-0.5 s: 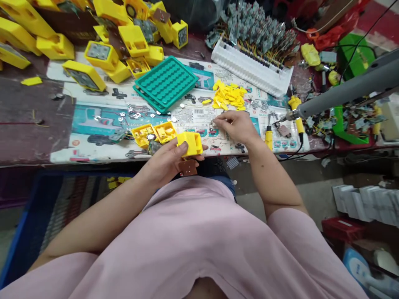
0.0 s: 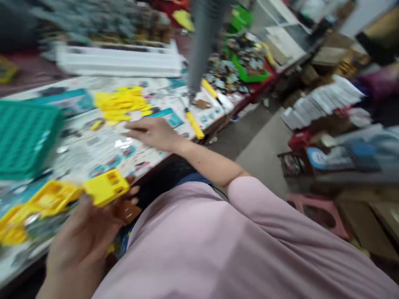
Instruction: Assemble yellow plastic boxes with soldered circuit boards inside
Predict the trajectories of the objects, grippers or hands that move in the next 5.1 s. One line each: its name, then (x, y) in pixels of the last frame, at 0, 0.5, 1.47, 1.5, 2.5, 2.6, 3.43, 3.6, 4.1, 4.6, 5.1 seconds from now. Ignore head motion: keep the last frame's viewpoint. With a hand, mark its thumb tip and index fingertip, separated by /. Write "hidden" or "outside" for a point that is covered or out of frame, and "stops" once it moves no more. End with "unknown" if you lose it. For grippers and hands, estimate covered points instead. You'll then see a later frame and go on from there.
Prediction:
yellow plastic box with circuit board: (107, 188) (130, 178) (133, 197) (134, 196) (129, 200) (128, 201) (131, 201) (133, 201) (135, 201) (134, 199) (140, 203)
left hand: (95, 185)/(115, 167) (120, 176)/(135, 161) (120, 194)/(142, 183) (121, 194)/(141, 184) (120, 199)/(135, 185) (120, 199)/(134, 185) (121, 196)/(140, 191) (122, 196)/(140, 191) (125, 196)/(143, 191) (122, 195)/(142, 187) (155, 208)/(143, 191)

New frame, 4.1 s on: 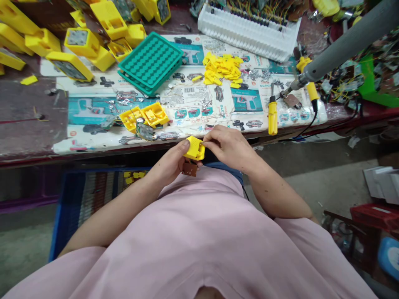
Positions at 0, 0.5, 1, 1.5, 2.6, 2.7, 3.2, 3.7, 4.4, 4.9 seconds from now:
yellow plastic box with circuit board: (195, 149) (194, 148) (204, 153) (197, 152) (187, 94) stops
yellow plastic box with circuit board: (155, 115) (155, 115) (155, 115) (155, 115) (155, 115) (157, 115) (163, 113) (181, 120) stops
left hand: (193, 141)/(200, 147) (192, 138)/(200, 144) (211, 164)/(206, 145) (205, 164)/(202, 153) (172, 117)/(162, 96) (170, 126)/(162, 103) (146, 102)/(168, 103) (180, 125)/(181, 101) (179, 122)/(181, 106) (182, 120)/(182, 104)
right hand: (205, 143)/(203, 146) (205, 142)/(201, 137) (217, 149)/(208, 148) (212, 151)/(200, 150) (209, 104)/(207, 106) (208, 107)/(206, 108) (189, 108)/(194, 114) (194, 121)/(196, 124) (195, 122)/(195, 124) (198, 123)/(196, 125)

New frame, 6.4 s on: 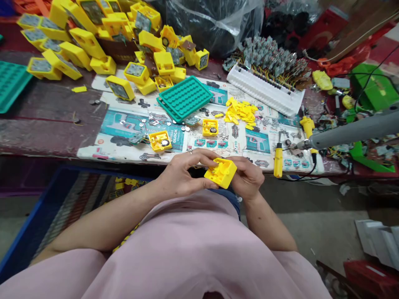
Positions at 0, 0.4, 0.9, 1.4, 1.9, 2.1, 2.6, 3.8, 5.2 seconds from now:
yellow plastic box with circuit board: (221, 173) (202, 133) (215, 145) (210, 142) stops
yellow plastic box with circuit board: (160, 141) (160, 141) (160, 141) (156, 134) (204, 163) (205, 167) (210, 172) stops
left hand: (218, 188)/(216, 170) (204, 152)/(198, 128) (210, 155)/(210, 138) (164, 145)/(152, 109) (201, 156)/(209, 159) (206, 161)/(210, 163) (211, 170)/(208, 164) (211, 156)/(215, 163) (211, 161)/(212, 166)
right hand: (226, 168)/(222, 167) (240, 144)/(235, 144) (236, 148)/(235, 150) (236, 145)/(237, 142) (215, 164)/(219, 162) (215, 165)/(217, 166) (217, 166)/(215, 169) (222, 167)/(220, 170) (221, 165)/(218, 158)

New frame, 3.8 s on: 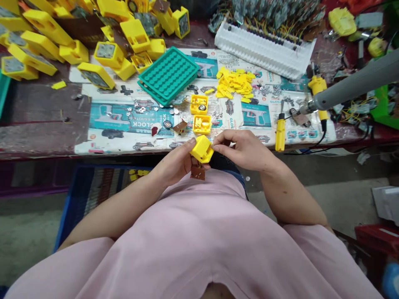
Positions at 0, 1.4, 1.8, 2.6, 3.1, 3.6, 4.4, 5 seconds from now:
yellow plastic box with circuit board: (202, 149) (202, 151) (208, 152) (207, 161) (189, 136) (189, 132) stops
yellow soldering gun: (318, 87) (318, 87) (318, 87) (318, 87) (318, 87) (324, 103) (362, 100) (384, 132)
left hand: (201, 137)/(208, 144) (201, 141)/(206, 148) (211, 158)/(213, 147) (210, 169)/(206, 160) (186, 140)/(189, 135) unknown
right hand: (215, 147)/(214, 150) (215, 146)/(211, 139) (222, 151)/(212, 146) (220, 160)/(213, 155) (350, 125)/(340, 122) (321, 109)/(317, 110) (355, 121)/(342, 120) (361, 157)/(366, 149)

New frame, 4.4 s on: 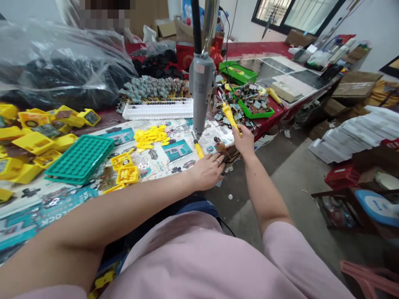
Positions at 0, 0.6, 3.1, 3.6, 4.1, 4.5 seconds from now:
yellow soldering gun: (229, 115) (251, 124) hidden (138, 153) (137, 154) (135, 154)
left hand: (223, 177)/(224, 165) (234, 114)/(229, 112) (104, 188)/(119, 182) (113, 181)/(119, 182) (109, 187)/(121, 184) (110, 194)/(118, 193)
right hand: (233, 126)/(232, 127) (253, 142)/(253, 136) unknown

